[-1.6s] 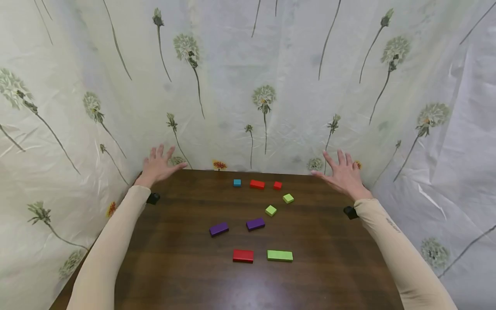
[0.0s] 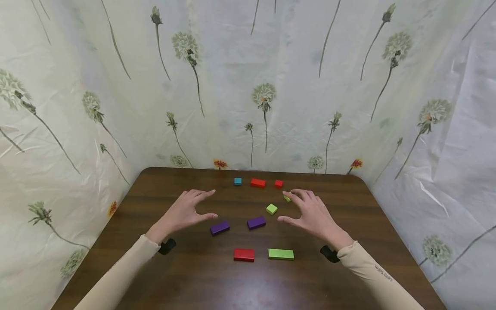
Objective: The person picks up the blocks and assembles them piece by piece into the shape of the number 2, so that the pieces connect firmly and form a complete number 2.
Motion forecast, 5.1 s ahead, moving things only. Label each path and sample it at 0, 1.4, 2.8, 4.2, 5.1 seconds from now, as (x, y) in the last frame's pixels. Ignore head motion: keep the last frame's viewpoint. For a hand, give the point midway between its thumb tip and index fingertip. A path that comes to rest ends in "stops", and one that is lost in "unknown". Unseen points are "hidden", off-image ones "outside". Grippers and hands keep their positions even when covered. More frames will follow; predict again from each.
left hand: (227, 203) (249, 250) (255, 249) stops
right hand: (290, 204) (261, 252) (268, 247) (290, 247) (294, 252)

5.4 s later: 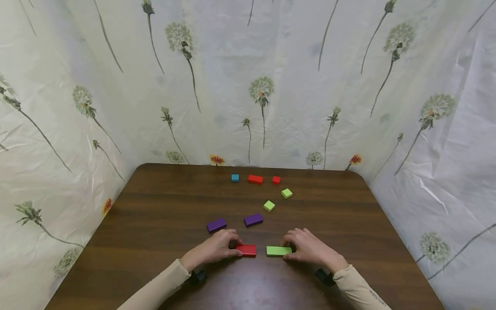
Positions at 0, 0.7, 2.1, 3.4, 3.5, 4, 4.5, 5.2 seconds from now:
long lime green block: (279, 251) (276, 250) (268, 251) stops
left hand: (252, 247) (252, 247) (252, 247) (252, 247) (253, 247) (252, 244) (243, 219) (233, 212)
right hand: (291, 250) (286, 249) (277, 249) (260, 248) stops

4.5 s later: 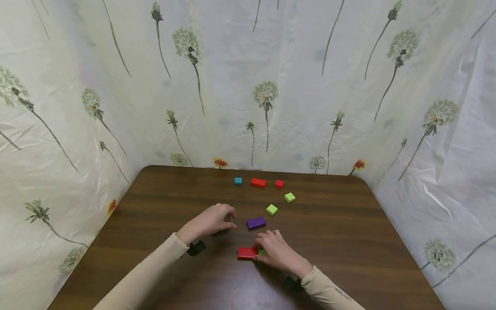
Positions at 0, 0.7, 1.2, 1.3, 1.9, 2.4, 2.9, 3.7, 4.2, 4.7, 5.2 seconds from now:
purple rectangular block: (220, 227) (220, 227) (220, 227) (220, 227) (220, 227) (222, 226) (229, 227) (236, 230) (239, 233) (242, 238) (242, 238)
left hand: (246, 222) (236, 214) (232, 220) (231, 223) (231, 224) (233, 225) (240, 226) (247, 228) (250, 231) (252, 235) (251, 236)

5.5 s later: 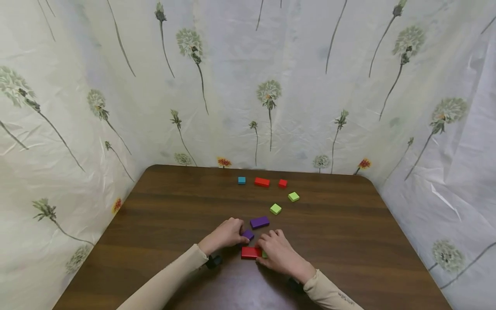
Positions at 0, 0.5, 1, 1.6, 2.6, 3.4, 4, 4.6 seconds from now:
right hand: (266, 250) (264, 249) (266, 240) (284, 225) (299, 210) (284, 205) (274, 211) (271, 217)

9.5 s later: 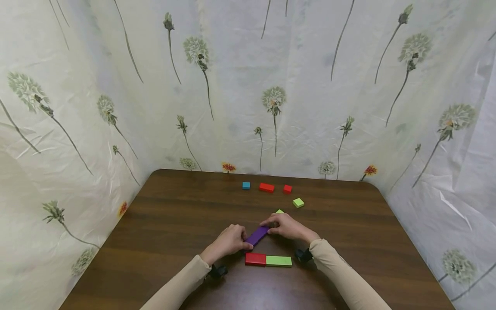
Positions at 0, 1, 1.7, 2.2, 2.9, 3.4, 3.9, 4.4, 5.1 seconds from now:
right hand: (272, 225) (273, 226) (278, 221) (283, 213) (293, 207) (293, 207) (290, 209) stops

